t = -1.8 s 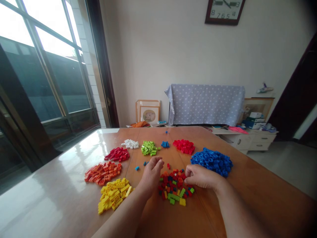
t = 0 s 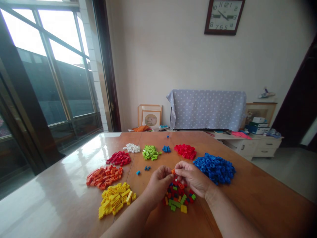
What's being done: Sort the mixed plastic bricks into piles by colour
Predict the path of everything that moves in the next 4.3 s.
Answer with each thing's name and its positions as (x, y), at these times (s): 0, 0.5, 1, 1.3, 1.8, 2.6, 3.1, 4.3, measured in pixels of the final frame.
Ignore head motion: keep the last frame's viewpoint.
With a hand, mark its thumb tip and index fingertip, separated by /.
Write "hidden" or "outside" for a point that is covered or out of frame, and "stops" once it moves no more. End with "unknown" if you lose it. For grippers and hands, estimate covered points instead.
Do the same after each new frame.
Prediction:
small orange brick: (173, 172) (171, 171) (151, 159) hidden hidden hidden hidden hidden
left hand: (178, 175)/(173, 176) (176, 174)/(170, 175) (155, 162)/(151, 163) (136, 158)/(133, 160) (101, 175)/(101, 175) (173, 182)/(172, 175) (131, 175)/(133, 172) (133, 164)/(135, 163)
right hand: (176, 171)/(176, 171) (175, 172)/(176, 170) (175, 171)/(177, 172) (175, 170)/(178, 172) (177, 169)/(178, 170) (174, 175)/(174, 176) (174, 174)/(173, 179) (184, 160)/(184, 164)

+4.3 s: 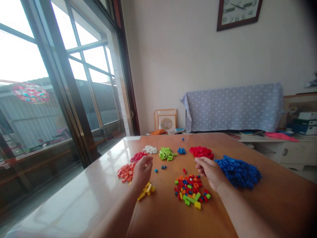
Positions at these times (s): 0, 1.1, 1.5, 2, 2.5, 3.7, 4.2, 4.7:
left hand: (151, 161)/(153, 160) (175, 173)/(180, 172) (176, 175)/(180, 175) (176, 175)/(180, 174) (179, 176)/(184, 175) (182, 181)/(189, 182) (172, 172)/(176, 170) (173, 180)/(176, 181)
right hand: (196, 159)/(197, 163) (197, 169)/(194, 167) (201, 177)/(198, 176) (187, 169)/(186, 164) (192, 172)/(188, 172) (196, 180)/(194, 180) (192, 173)/(188, 171) (187, 184)/(181, 185)

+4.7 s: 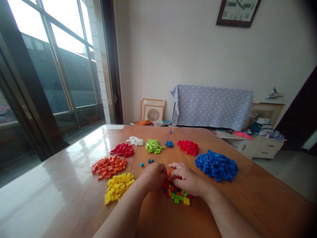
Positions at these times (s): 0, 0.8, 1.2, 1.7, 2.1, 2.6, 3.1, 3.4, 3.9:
small red brick: hidden hidden hidden hidden hidden hidden (184, 160) (187, 159) (193, 144)
right hand: (177, 181)/(171, 182) (174, 178)/(169, 176) (177, 178)/(171, 178) (168, 194)/(172, 189) (175, 175)/(173, 176) (176, 167)/(174, 165) (184, 160)/(185, 160) (187, 158)/(186, 157) (193, 145)/(191, 144)

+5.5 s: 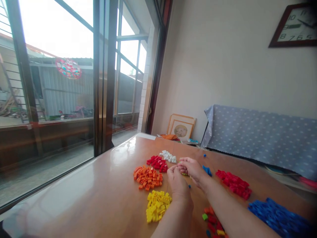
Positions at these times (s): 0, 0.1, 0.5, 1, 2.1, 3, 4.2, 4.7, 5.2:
small dark red brick: hidden hidden hidden hidden hidden (208, 183) (216, 188) (221, 191) (222, 192)
right hand: (181, 164)/(180, 162) (190, 167)/(189, 165) (238, 204)/(235, 203) (237, 218)/(233, 215) (231, 202)/(230, 203) (229, 197)/(224, 191) (224, 193)/(222, 192) (225, 194)/(221, 193) (226, 195)/(223, 197)

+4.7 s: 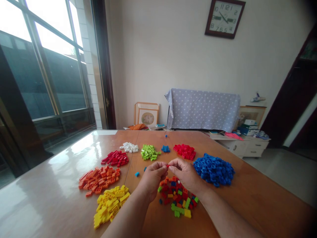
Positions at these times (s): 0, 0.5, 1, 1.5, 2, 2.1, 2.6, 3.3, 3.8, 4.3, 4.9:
left hand: (170, 168)/(167, 168) (171, 167)/(168, 169) (172, 167)/(169, 171) (168, 168)/(169, 167) (165, 163)/(161, 164) (154, 158)/(150, 159) (140, 155)/(135, 157) (137, 153)/(135, 154) (116, 150)/(113, 151) (111, 144)/(110, 145) (112, 147)/(111, 145)
right hand: (170, 167)/(169, 167) (171, 168)/(170, 170) (171, 169)/(168, 172) (172, 165)/(171, 165) (173, 165)/(170, 164) (174, 165)/(172, 164) (175, 165)/(173, 165) (181, 164)/(177, 164) (185, 162)/(180, 161) (186, 159)/(181, 159) (187, 159)/(182, 160)

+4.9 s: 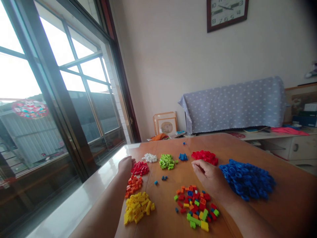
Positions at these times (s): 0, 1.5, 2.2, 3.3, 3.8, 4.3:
small red brick: hidden hidden (187, 188) (191, 175) (191, 175) (189, 178)
left hand: (134, 159)/(133, 157) (176, 182)/(176, 183) (188, 188)/(186, 189) (157, 160)/(155, 164) (141, 166)/(137, 170) (161, 165)/(161, 166)
right hand: (195, 167)/(193, 168) (212, 199)/(208, 194) (190, 189)/(190, 189) (194, 178)/(192, 179) (193, 177)/(191, 179) (192, 180)/(190, 180)

